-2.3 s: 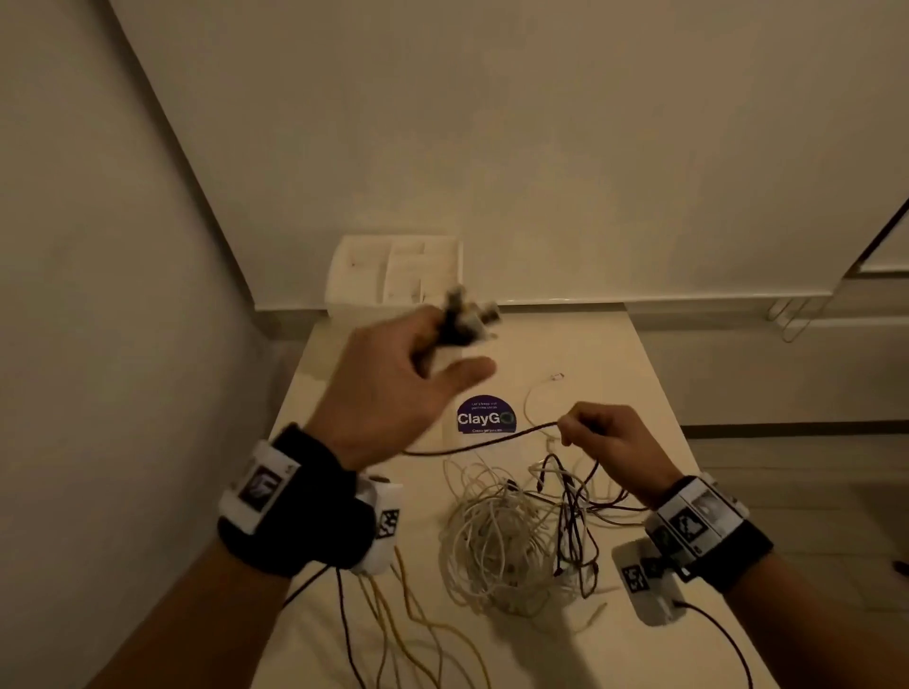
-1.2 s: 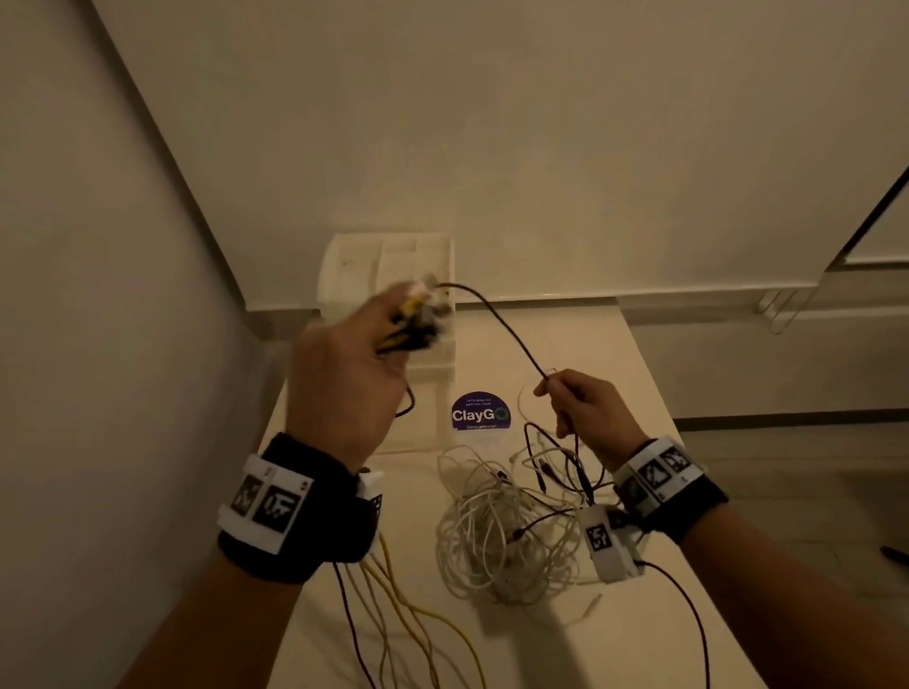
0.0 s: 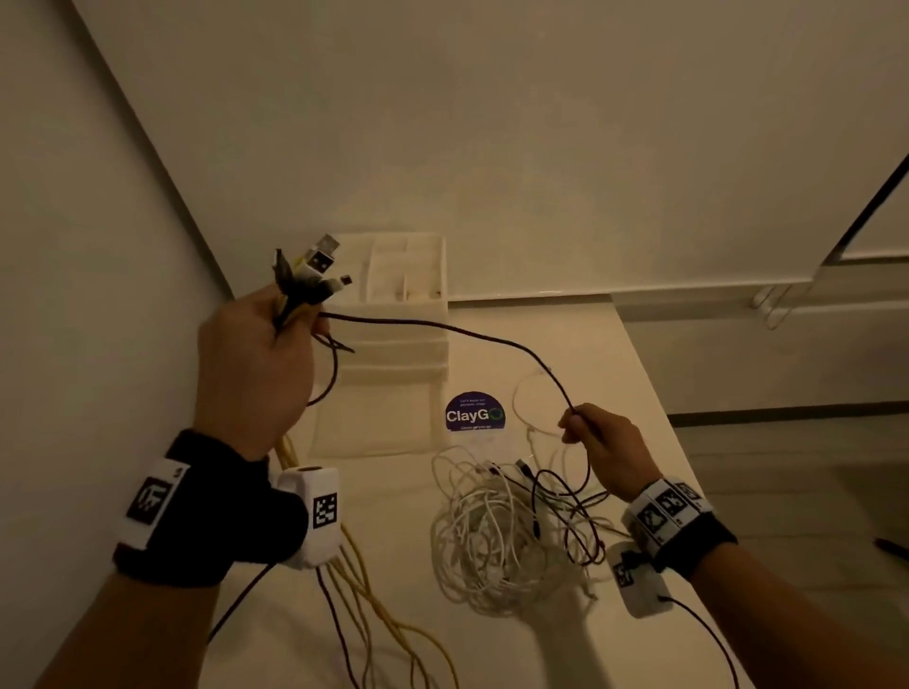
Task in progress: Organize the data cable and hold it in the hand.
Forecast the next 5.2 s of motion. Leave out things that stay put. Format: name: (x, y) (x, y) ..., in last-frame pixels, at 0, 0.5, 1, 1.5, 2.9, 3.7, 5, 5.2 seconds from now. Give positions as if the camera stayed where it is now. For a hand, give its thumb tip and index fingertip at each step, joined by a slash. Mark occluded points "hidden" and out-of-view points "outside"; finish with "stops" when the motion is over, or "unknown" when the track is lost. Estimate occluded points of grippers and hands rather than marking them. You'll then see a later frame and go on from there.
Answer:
bundle of data cables: (301, 305) (220, 343) (286, 388) (330, 419) (401, 386) (486, 393) (447, 391) (498, 408)
black data cable: (476, 335) (377, 460) (430, 631) hidden (518, 575) (532, 548) (468, 592) (497, 620)
white data cable: hidden hidden hidden hidden (585, 594) (573, 420) (478, 474) (541, 435)
left hand: (310, 301)/(333, 326) (244, 328)/(245, 356) (309, 369)/(284, 424) (340, 414)/(359, 459) (397, 352)/(412, 393) (503, 378)/(504, 403) (486, 403)/(483, 403) (527, 414)/(527, 414)

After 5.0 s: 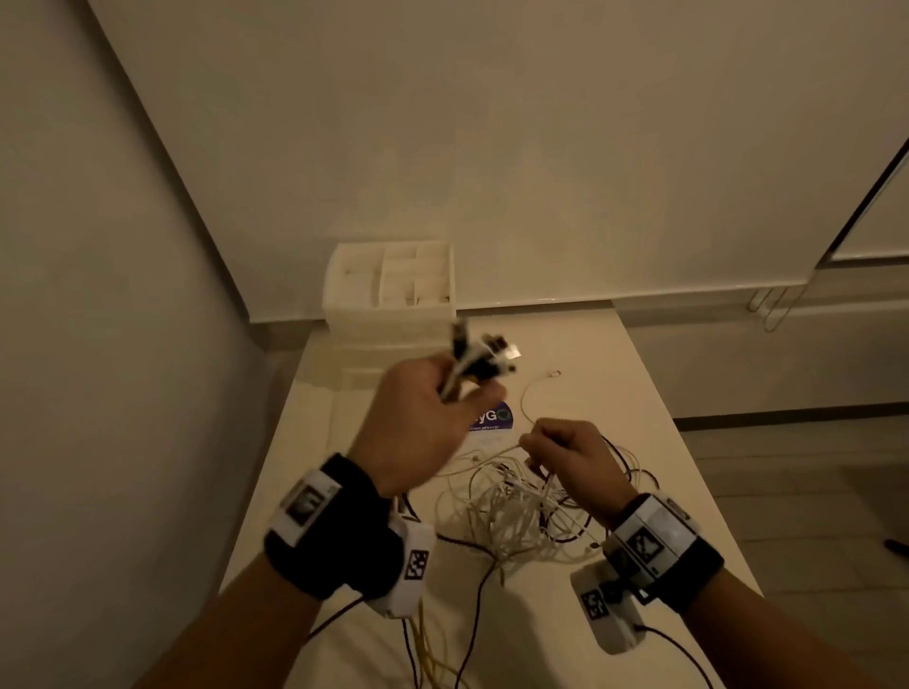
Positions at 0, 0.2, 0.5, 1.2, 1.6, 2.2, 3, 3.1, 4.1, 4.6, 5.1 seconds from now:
bundle of data cables: (466, 376) (511, 395) (466, 322) (496, 399) (492, 344) (375, 309) (440, 333) (446, 334) (364, 399) (327, 468) (368, 443)
black data cable: (490, 557) (516, 588) (519, 518) (513, 581) (536, 529) (515, 511) (494, 518) (500, 521) (434, 591) hidden hidden
white data cable: (494, 456) (551, 419) (519, 374) (513, 432) (523, 378) (459, 377) (513, 406) (506, 404) (443, 581) hidden hidden
tangled pile of cables: (523, 509) (534, 516) (531, 517) (536, 510) (533, 512) (530, 482) (527, 497) (523, 496) (529, 502) stops
left hand: (502, 387)/(500, 386) (538, 400)/(538, 401) (487, 320)/(489, 357) (516, 405)/(526, 389) (499, 346)/(514, 360) (395, 305)/(408, 333) (447, 331)/(448, 304) (453, 333)/(454, 303) (382, 390)/(384, 434) (321, 417)/(331, 472) (355, 380)/(366, 425)
right hand: (521, 436)/(540, 465) (532, 402)/(523, 420) (543, 411)/(530, 447) (525, 411)/(549, 443) (534, 398)/(527, 434) (514, 452)/(516, 457) (568, 351)/(549, 343) (552, 354)/(540, 349) (538, 656)/(541, 568) (378, 669)/(394, 678) (442, 688)/outside

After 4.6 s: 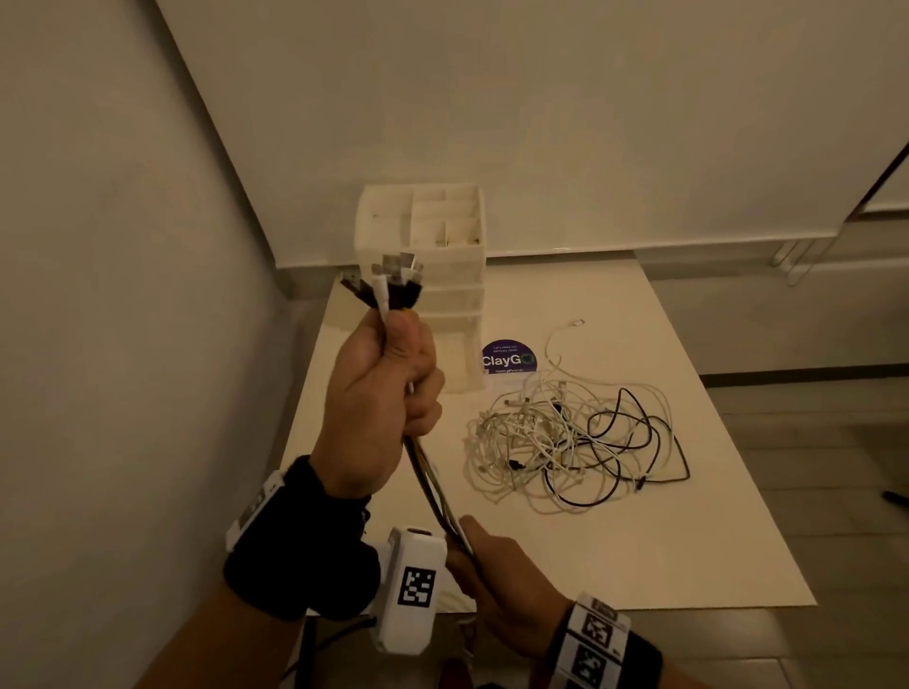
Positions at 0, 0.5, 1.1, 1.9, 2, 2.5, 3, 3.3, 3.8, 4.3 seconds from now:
bundle of data cables: (398, 369) (428, 354) (477, 284) (474, 255) (475, 255) (430, 271) (475, 265) (515, 281) (479, 318) (457, 304)
white data cable: (551, 361) (551, 361) (551, 361) (551, 361) (551, 361) (552, 333) (638, 249) (548, 326) (514, 406) (522, 429)
left hand: (405, 310)/(413, 361) (447, 266)/(447, 318) (489, 247)/(480, 293) (484, 236)/(481, 276) (485, 242)/(481, 282) (454, 271)/(432, 313) (481, 255)/(482, 295) (544, 252)/(527, 295) (479, 296)/(503, 337) (505, 314)/(478, 335)
right hand: (441, 549)/(453, 560) (486, 580)/(497, 591) (598, 451)/(565, 428) (623, 388)/(603, 383) (608, 337)/(593, 336) (547, 357)/(552, 347) (644, 262)/(629, 240) (575, 384)/(555, 329) (530, 442)/(513, 413) (585, 442)/(599, 490)

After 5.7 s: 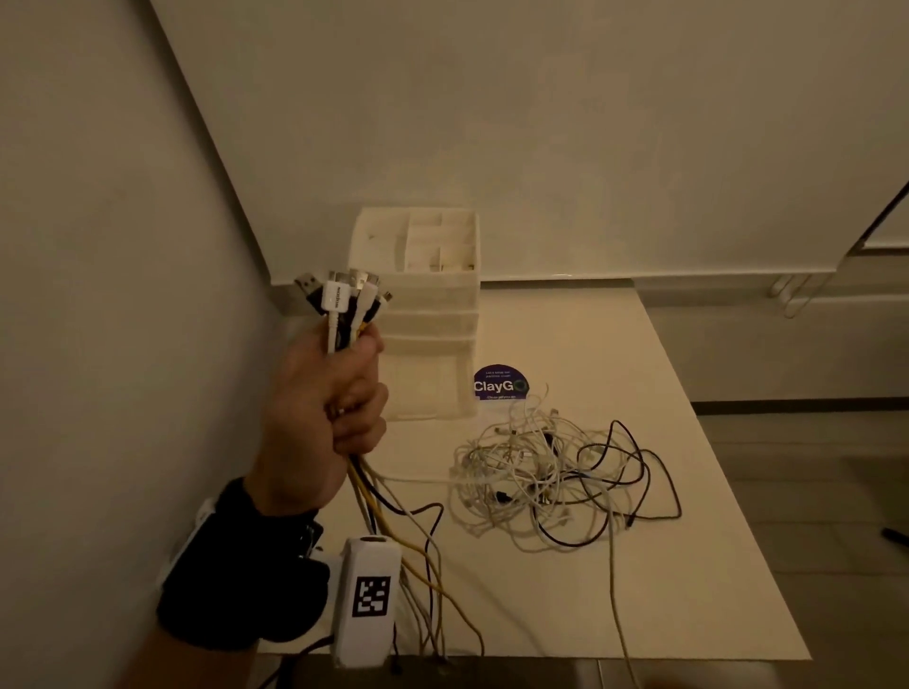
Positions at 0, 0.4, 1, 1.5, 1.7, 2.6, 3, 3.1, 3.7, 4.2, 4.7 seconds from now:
bundle of data cables: (345, 341) (429, 393) (463, 437) (528, 448) (560, 456) (542, 390) (531, 363) (526, 369) (381, 314) (532, 372) (389, 286)
white data cable: (589, 490) (520, 607) hidden hidden hidden hidden hidden hidden hidden hidden hidden
dark braided data cable: (672, 490) (672, 490) (672, 490) (672, 490) (672, 490) (681, 405) (573, 381) (562, 392) (491, 413) (564, 402) (522, 354)
left hand: (375, 349)/(374, 352) (432, 374)/(440, 413) (476, 424)/(472, 464) (569, 444)/(576, 477) (574, 448)/(561, 482) (555, 366)/(549, 402) (567, 348)/(553, 375) (555, 354)/(555, 372) (366, 271)/(394, 298) (560, 390)/(561, 379) (414, 279)/(419, 305)
right hand: (678, 660)/(666, 672) outside/(630, 607) (423, 611)/(485, 634) (468, 663)/outside outside/(537, 619) (687, 380)/(667, 365) (557, 394)/(548, 419) (548, 395)/(543, 419) (551, 462)/(559, 492) (555, 374)/(574, 416) (602, 422)/(615, 454)

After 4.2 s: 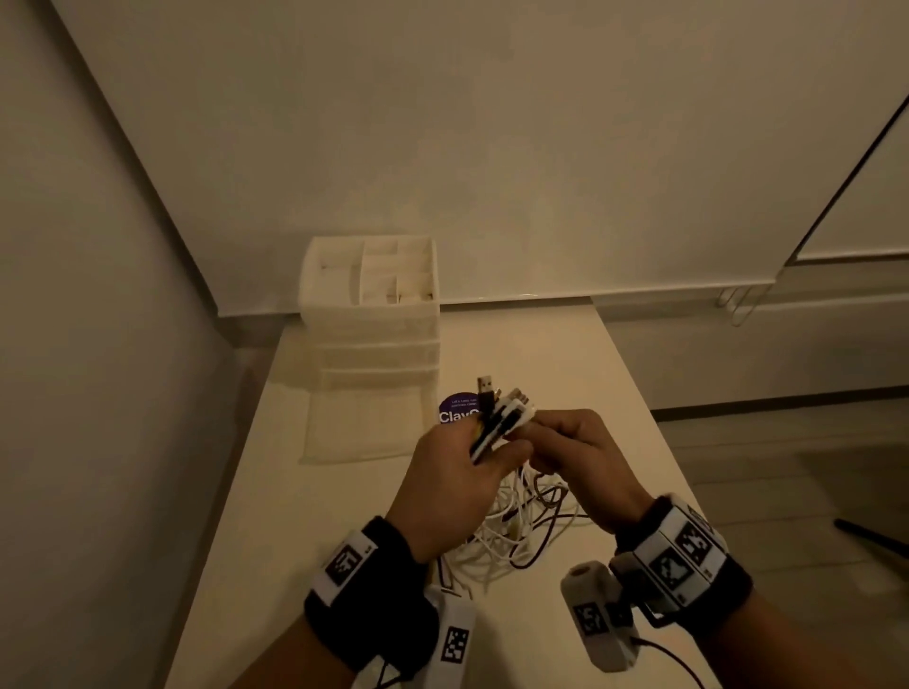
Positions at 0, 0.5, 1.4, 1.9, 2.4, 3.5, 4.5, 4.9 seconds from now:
bundle of data cables: (494, 423) (333, 342) (499, 444) (405, 433) (396, 479) (451, 483) (427, 453) (423, 430)
dark braided data cable: (528, 462) (479, 409) (541, 501) (538, 569) outside hidden hidden hidden
white cable with green-marked plug: hidden hidden hidden hidden hidden hidden (542, 461) (543, 384)
left hand: (525, 441)/(525, 428) (361, 333)/(368, 361) (527, 450)/(538, 443) (435, 447)/(424, 460) (403, 460)/(404, 509) (475, 476)/(469, 517) (443, 439)/(428, 482) (434, 414)/(432, 460)
right hand: (518, 427)/(540, 469) (570, 464)/(585, 498) (547, 462)/(556, 508) (616, 681)/outside outside/(618, 654) outside (543, 479)/(555, 472) (553, 364)/(556, 364)

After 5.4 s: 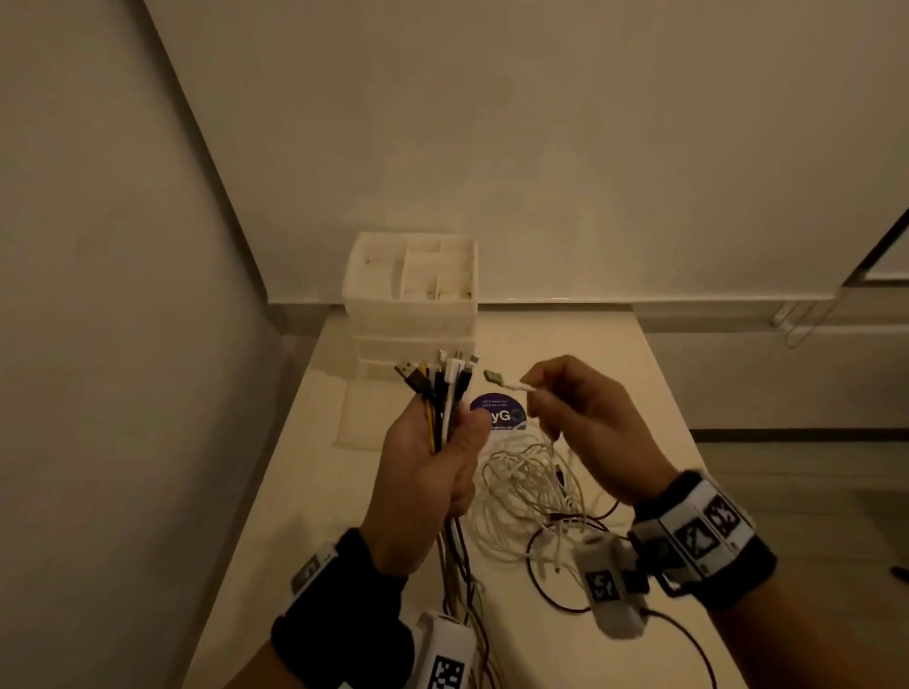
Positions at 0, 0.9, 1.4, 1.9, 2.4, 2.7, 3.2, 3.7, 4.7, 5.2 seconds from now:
bundle of data cables: (443, 412) (494, 422) (429, 369) (433, 366) (532, 404) (452, 328) (419, 348) (545, 406) (462, 384) (347, 416)
white cable with green-marked plug: (528, 391) (517, 452) (487, 463) (505, 488) (549, 436) (521, 403) (520, 388) (556, 449) (533, 444) (541, 625)
tangled pile of cables: (537, 511) (537, 511) (537, 511) (546, 519) (571, 526) (570, 532) (556, 520) (568, 527) (539, 554) (539, 554)
left hand: (478, 412)/(468, 435) (535, 417)/(534, 438) (431, 351)/(465, 401) (491, 366)/(463, 413) (547, 407)/(548, 401) (479, 323)/(486, 354) (470, 356)/(441, 331) (556, 415)/(551, 407) (488, 396)/(489, 404) (372, 438)/(360, 456)
right hand: (535, 397)/(527, 391) (523, 455)/(523, 465) (510, 495)/(512, 517) (535, 470)/(539, 491) (544, 433)/(539, 453) (549, 476)/(541, 482) (561, 454)/(546, 462) (554, 438)/(539, 443) (511, 520)/(496, 459) unknown

